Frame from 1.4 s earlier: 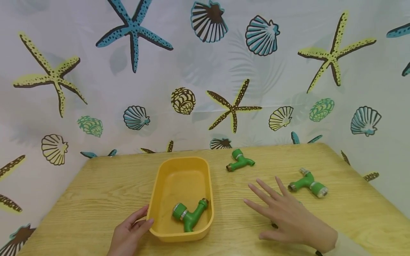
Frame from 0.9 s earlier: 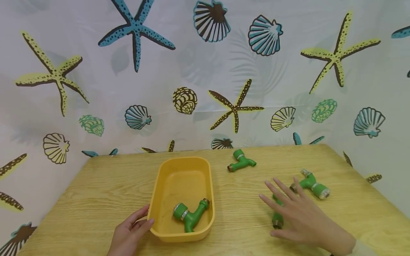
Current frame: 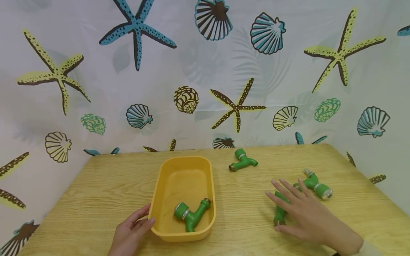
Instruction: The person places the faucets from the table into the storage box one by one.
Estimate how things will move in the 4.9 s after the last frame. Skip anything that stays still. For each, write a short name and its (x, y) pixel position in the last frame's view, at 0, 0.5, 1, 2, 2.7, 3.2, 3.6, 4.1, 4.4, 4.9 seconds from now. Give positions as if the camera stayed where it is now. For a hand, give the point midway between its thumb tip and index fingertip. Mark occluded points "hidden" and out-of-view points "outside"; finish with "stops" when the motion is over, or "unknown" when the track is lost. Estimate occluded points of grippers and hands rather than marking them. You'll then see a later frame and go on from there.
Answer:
right hand: (268, 206) (269, 203) (270, 200) (272, 204) (276, 200) (276, 201) (276, 204) stops

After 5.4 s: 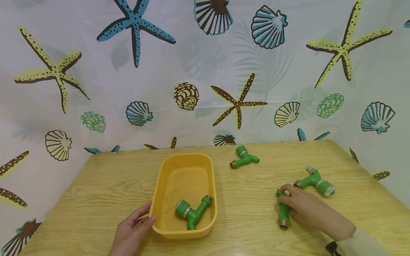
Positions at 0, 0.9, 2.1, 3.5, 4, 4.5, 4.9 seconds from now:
green faucet: (289, 206) (289, 207) (291, 201) (293, 196) (293, 196) (289, 195) (287, 194)
right hand: (279, 201) (279, 202) (282, 198) (284, 193) (283, 193) (280, 192) (277, 191)

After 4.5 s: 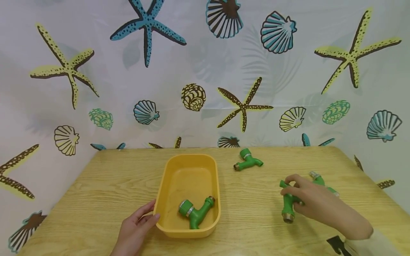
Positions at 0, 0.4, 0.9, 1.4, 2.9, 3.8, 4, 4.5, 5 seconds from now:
green faucet: (293, 198) (291, 198) (285, 196) (279, 196) (267, 191) (252, 190) (246, 189) (244, 189) (240, 189)
right hand: (284, 195) (282, 194) (276, 192) (270, 192) (259, 188) (246, 186) (240, 185) (238, 186) (235, 185)

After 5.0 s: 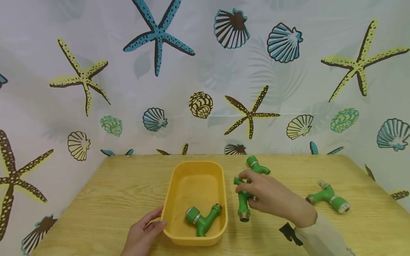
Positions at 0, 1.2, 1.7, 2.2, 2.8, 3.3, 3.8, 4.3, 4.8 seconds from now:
green faucet: (248, 196) (235, 195) (228, 196) (222, 197) (214, 201) (208, 203) (204, 208) (202, 212) (202, 214)
right hand: (242, 192) (230, 191) (223, 193) (218, 193) (211, 196) (206, 198) (201, 204) (200, 208) (199, 210)

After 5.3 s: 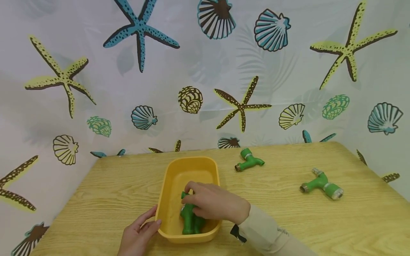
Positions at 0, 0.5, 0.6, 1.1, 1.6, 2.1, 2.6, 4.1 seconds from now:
right hand: (190, 204) (186, 202) (186, 202) (186, 200) (186, 199) (191, 202) (204, 200) (244, 189)

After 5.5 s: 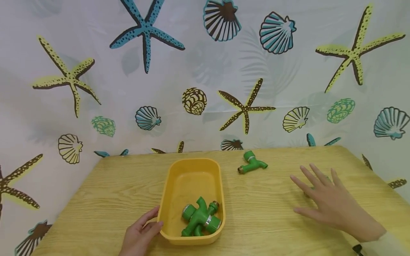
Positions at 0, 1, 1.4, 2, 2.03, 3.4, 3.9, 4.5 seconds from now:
right hand: (287, 189) (297, 185) (298, 183) (299, 187) (299, 187) (309, 188) (312, 189) (314, 191)

